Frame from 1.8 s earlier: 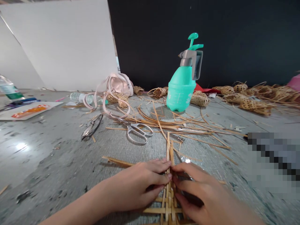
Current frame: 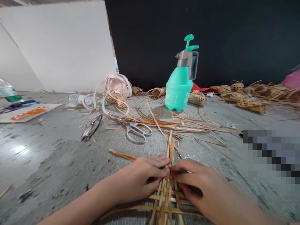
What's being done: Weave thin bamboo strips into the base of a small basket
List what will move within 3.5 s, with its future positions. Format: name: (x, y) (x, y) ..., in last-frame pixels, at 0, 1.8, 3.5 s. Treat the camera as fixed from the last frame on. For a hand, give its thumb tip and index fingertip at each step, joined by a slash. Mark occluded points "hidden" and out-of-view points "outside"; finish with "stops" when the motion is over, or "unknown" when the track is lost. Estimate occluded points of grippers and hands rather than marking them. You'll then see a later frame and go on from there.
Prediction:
left hand: (165, 181)/(178, 179) (164, 186)/(175, 188) (164, 192)/(176, 198)
right hand: (179, 184)/(170, 191) (183, 184)/(174, 181) (180, 189)/(172, 198)

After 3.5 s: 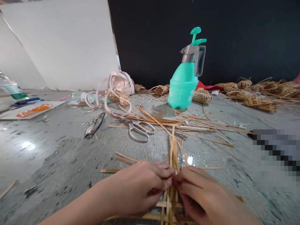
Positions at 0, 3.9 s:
left hand: (168, 192)/(181, 199) (159, 193)/(173, 198)
right hand: (185, 189)/(176, 199) (179, 197)/(169, 198)

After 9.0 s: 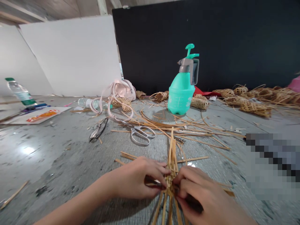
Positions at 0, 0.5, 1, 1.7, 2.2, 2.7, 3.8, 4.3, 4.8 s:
left hand: (161, 189)/(175, 195) (158, 197)/(174, 211) (155, 192)/(174, 205) (159, 175)/(158, 171) (154, 174)/(159, 177) (148, 168)/(156, 178) (167, 184)/(167, 178) (168, 183)/(167, 185) (169, 183)/(169, 186)
right hand: (185, 192)/(180, 202) (182, 194)/(171, 198) (187, 194)/(176, 207) (191, 168)/(184, 167) (188, 167)/(186, 171) (180, 190)/(172, 184) (177, 176)/(175, 176) (177, 175)/(178, 178) (179, 174)/(179, 178)

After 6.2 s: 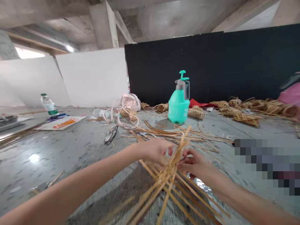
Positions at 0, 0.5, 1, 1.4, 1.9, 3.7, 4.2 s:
woven bamboo strip base: (168, 171) (178, 178) (172, 174) (172, 172) (171, 172) (167, 161) (169, 168)
left hand: (166, 169)/(170, 157) (174, 199)/(177, 183) unknown
right hand: (177, 162)/(183, 159) (191, 180)/(184, 183) (181, 177)/(174, 182) (181, 177)/(178, 184) (184, 177)/(174, 177) (186, 183)/(179, 187) (181, 179)/(178, 178)

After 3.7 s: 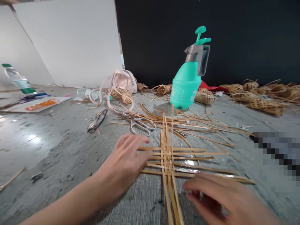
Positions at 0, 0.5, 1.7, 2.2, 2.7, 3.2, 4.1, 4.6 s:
woven bamboo strip base: (167, 162) (169, 169) (169, 170) (169, 171) (169, 171) (170, 173) (168, 173) (166, 172)
left hand: (147, 159)/(154, 158) (161, 179)/(166, 182) (160, 180)/(165, 183) (161, 181)/(166, 188) (161, 181)/(171, 187) (166, 185)/(172, 173) (163, 184)/(170, 183) (155, 184)/(154, 190)
right hand: (192, 195)/(182, 200) (184, 183)/(180, 184) (183, 185)/(181, 181) (183, 185)/(178, 181) (184, 185)/(179, 184) (177, 183)/(174, 180) (176, 179)/(171, 181) (172, 175)/(161, 184)

